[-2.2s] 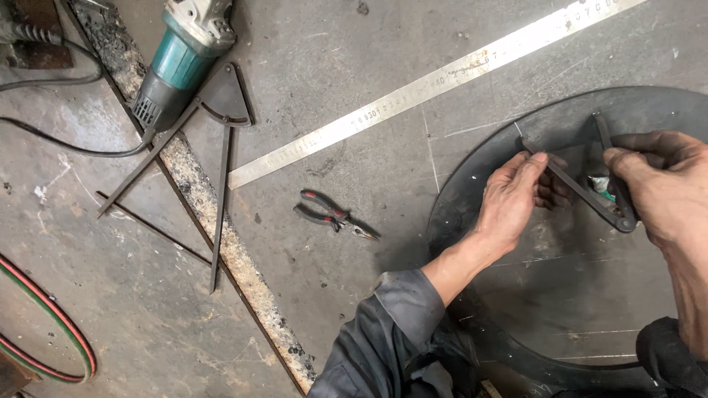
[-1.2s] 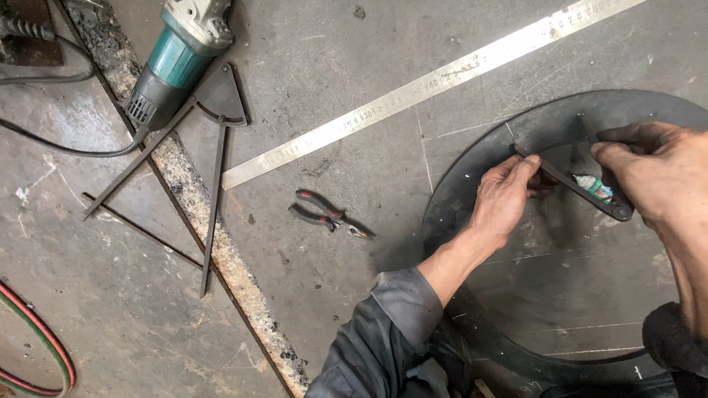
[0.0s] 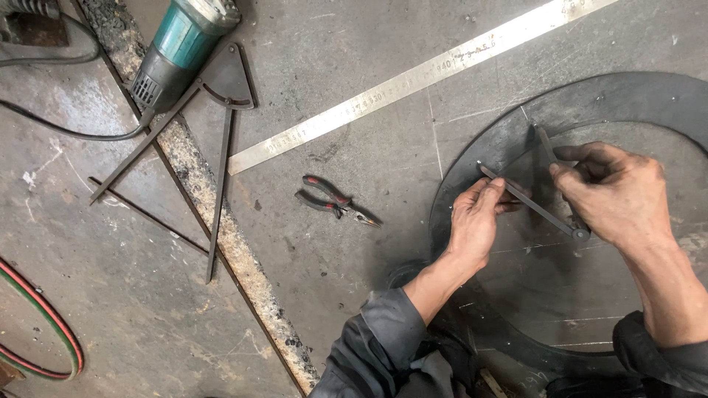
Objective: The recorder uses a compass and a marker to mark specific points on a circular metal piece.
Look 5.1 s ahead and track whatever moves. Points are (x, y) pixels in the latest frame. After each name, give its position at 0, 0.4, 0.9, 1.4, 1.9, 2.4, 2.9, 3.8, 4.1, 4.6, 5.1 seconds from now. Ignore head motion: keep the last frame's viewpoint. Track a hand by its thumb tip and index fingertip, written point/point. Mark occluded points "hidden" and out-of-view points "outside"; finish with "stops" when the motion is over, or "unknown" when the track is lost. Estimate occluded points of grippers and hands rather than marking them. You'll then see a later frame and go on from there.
small metal divider compass: (540, 207) (539, 206) (538, 204) (540, 204) (544, 204) (543, 205) (544, 204) (517, 236) (479, 250) (483, 287) (457, 279)
left hand: (498, 180)/(515, 189) (495, 179)/(510, 188) (493, 179)/(508, 188) (495, 178)/(509, 186) (498, 178)/(512, 188) (497, 178)/(511, 189) (498, 177)/(512, 189) (492, 213)/(513, 213) (456, 220)/(495, 204) (464, 238)/(474, 232) (428, 208)/(435, 212)
right hand: (558, 172)/(564, 160) (554, 170)/(562, 157) (551, 168)/(557, 149) (553, 168)/(560, 149) (557, 168)/(565, 151) (556, 168)/(562, 151) (557, 166)/(562, 149) (520, 245)/(510, 248) (480, 268)/(471, 273) (485, 284)/(481, 294) (468, 291)/(465, 306)

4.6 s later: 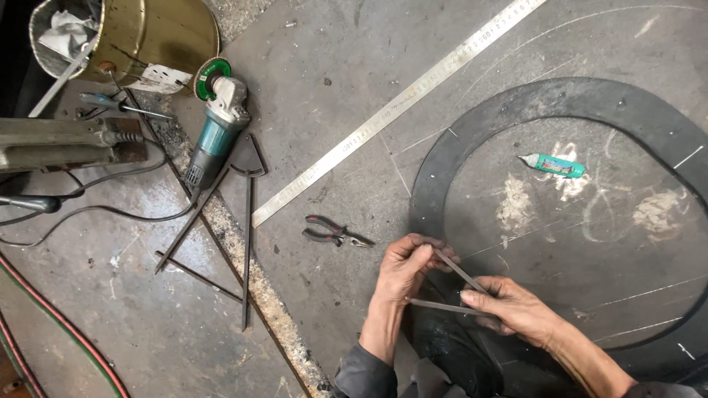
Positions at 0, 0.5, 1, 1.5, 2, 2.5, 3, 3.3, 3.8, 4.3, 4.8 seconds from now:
small metal divider compass: (459, 293) (435, 287) (476, 265) (635, 229) outside outside outside (696, 121) outside (701, 121) outside
left hand: (428, 247)/(439, 243) (399, 229)/(407, 233) (413, 267)/(419, 275) (465, 299)/(457, 294) (452, 297)/(443, 286) (461, 276)/(452, 268) (453, 277)/(439, 268) (452, 275)/(438, 268) (457, 286)/(445, 278) (466, 282)/(456, 274) (428, 177)/(412, 163)
right hand: (465, 293)/(468, 306) (444, 295)/(449, 314) (497, 270)/(504, 266) unknown

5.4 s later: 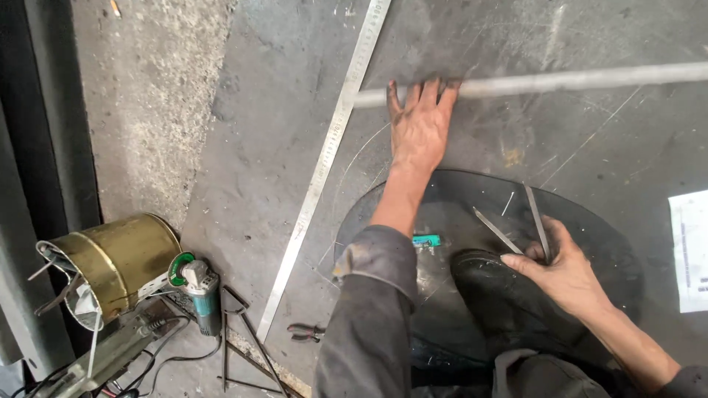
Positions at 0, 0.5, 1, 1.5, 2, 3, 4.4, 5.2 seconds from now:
small metal divider compass: (522, 234) (508, 219) (485, 219) (475, 222) (476, 224) stops
white tape measure: (531, 84) (508, 164) (499, 167) (496, 170) stops
left hand: (439, 111)/(454, 85) (436, 183)/(424, 181) (429, 191)/(421, 187) stops
right hand: (508, 261)/(537, 222) (495, 239)/(538, 190) (473, 236)/(512, 190) (463, 240)/(499, 193) (463, 240)/(501, 193) (458, 243)/(503, 198) stops

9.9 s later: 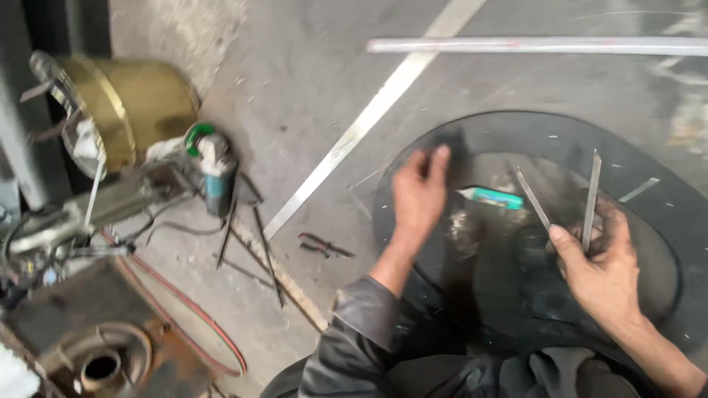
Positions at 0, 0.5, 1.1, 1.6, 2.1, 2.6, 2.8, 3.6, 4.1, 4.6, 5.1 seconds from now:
small metal divider compass: (566, 210) (453, 207) (443, 203) (443, 200) (442, 199) (441, 199) (440, 198) (438, 204) stops
left hand: (444, 151)/(436, 166) (414, 197)/(422, 195) (409, 192)/(415, 187) (409, 191)/(415, 187) (409, 189)/(416, 187) (408, 189)/(415, 187) (406, 188)/(414, 187) (403, 189)/(412, 187) (403, 189)/(411, 188) (404, 190)/(414, 192) (406, 189)/(420, 199)
right hand: (558, 231)/(590, 202) (454, 225)/(472, 183) (439, 218)/(455, 179) (437, 216)/(453, 179) (439, 216)/(454, 178) (440, 215)/(454, 179) (438, 215)/(450, 181) (435, 216)/(441, 189) (432, 218)/(439, 194) (430, 217)/(435, 196) (435, 213)/(440, 195)

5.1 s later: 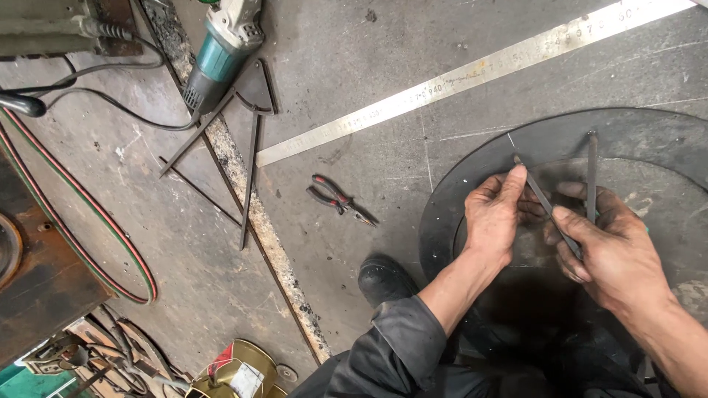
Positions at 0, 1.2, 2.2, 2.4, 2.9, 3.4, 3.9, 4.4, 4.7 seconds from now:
small metal divider compass: (562, 205) (569, 202) (617, 191) stops
left hand: (519, 169)/(527, 186) (525, 166)/(531, 181) (589, 143)/(590, 148) stops
right hand: (561, 213)/(561, 191) (570, 213)/(586, 185) (608, 206)/(613, 191) (609, 205)/(613, 189) (609, 205)/(615, 191) (607, 203)/(610, 190) (608, 203)/(611, 189) (611, 200)/(614, 185) (612, 199)/(613, 184)

